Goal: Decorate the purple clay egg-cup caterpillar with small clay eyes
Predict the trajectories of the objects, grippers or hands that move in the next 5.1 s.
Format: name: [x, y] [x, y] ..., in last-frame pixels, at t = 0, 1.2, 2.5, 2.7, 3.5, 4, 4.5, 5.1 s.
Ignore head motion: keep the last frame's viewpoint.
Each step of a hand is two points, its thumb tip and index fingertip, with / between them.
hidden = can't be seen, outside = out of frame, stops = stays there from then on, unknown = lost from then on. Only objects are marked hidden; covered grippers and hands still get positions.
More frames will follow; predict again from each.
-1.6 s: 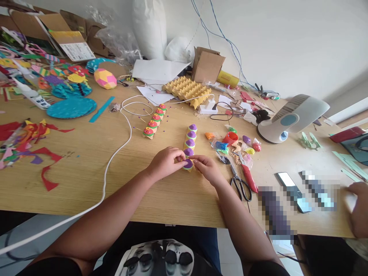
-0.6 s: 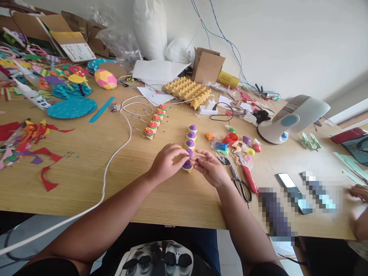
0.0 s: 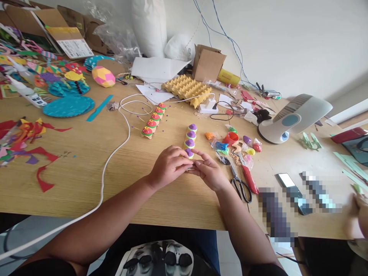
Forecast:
right hand: [195, 162]/[191, 151] [194, 162]/[191, 154] [195, 163]/[191, 158] [194, 163]/[192, 166] [194, 160]/[195, 162] [200, 157]/[198, 161] [196, 162]/[192, 164] [195, 165]/[196, 165]

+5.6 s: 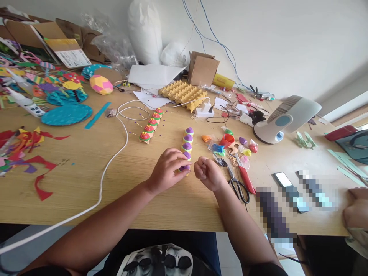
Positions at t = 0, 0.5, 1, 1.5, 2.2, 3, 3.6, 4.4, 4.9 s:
left hand: [188, 168]/[192, 164] [188, 168]/[192, 164] [188, 169]/[192, 163] [189, 167]/[190, 164] [188, 165]/[188, 164] [187, 165]/[188, 161] [183, 158]/[184, 154] [188, 165]/[187, 164] [187, 163]/[187, 163]
right hand: [199, 158]/[204, 168] [197, 159]/[198, 164] [195, 161]/[196, 165] [188, 165]/[189, 171] [188, 163]/[193, 174] [191, 163]/[191, 166] [190, 163]/[191, 170] [188, 163]/[193, 174] [188, 165]/[188, 166]

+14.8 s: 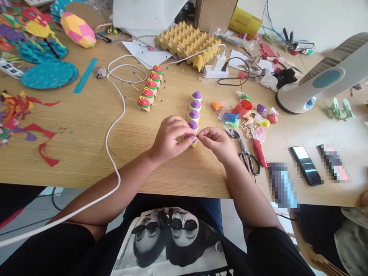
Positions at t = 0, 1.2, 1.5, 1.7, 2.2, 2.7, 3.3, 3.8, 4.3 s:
left hand: [196, 136]/[196, 135] [196, 135]/[196, 135] [197, 136]/[195, 135] [195, 132]/[195, 132] [188, 133]/[194, 133] [187, 136]/[194, 134] [190, 137]/[194, 134] [190, 138]/[193, 135] [186, 137]/[191, 135]
right hand: [197, 136]/[199, 138] [196, 136]/[198, 139] [195, 137]/[198, 140] [196, 137]/[198, 140] [196, 141]/[195, 143] [195, 141]/[195, 144] [195, 141]/[196, 144] [196, 140]/[197, 143] [197, 138]/[198, 141]

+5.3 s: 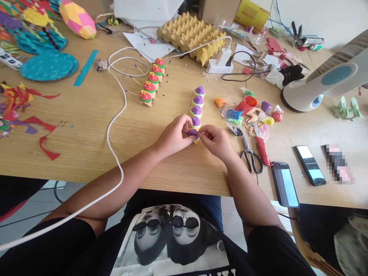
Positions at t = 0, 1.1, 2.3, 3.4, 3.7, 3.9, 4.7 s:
left hand: [195, 136]/[192, 127] [194, 136]/[192, 127] [195, 136]/[193, 128] [199, 133]/[200, 130] [199, 132]/[199, 128] [198, 131]/[199, 129] [202, 137]/[202, 136]
right hand: [200, 136]/[198, 137] [200, 137]/[199, 139] [197, 135]/[197, 138] [200, 131]/[199, 136] [199, 134]/[196, 137] [207, 127]/[198, 137] [230, 111]/[202, 114]

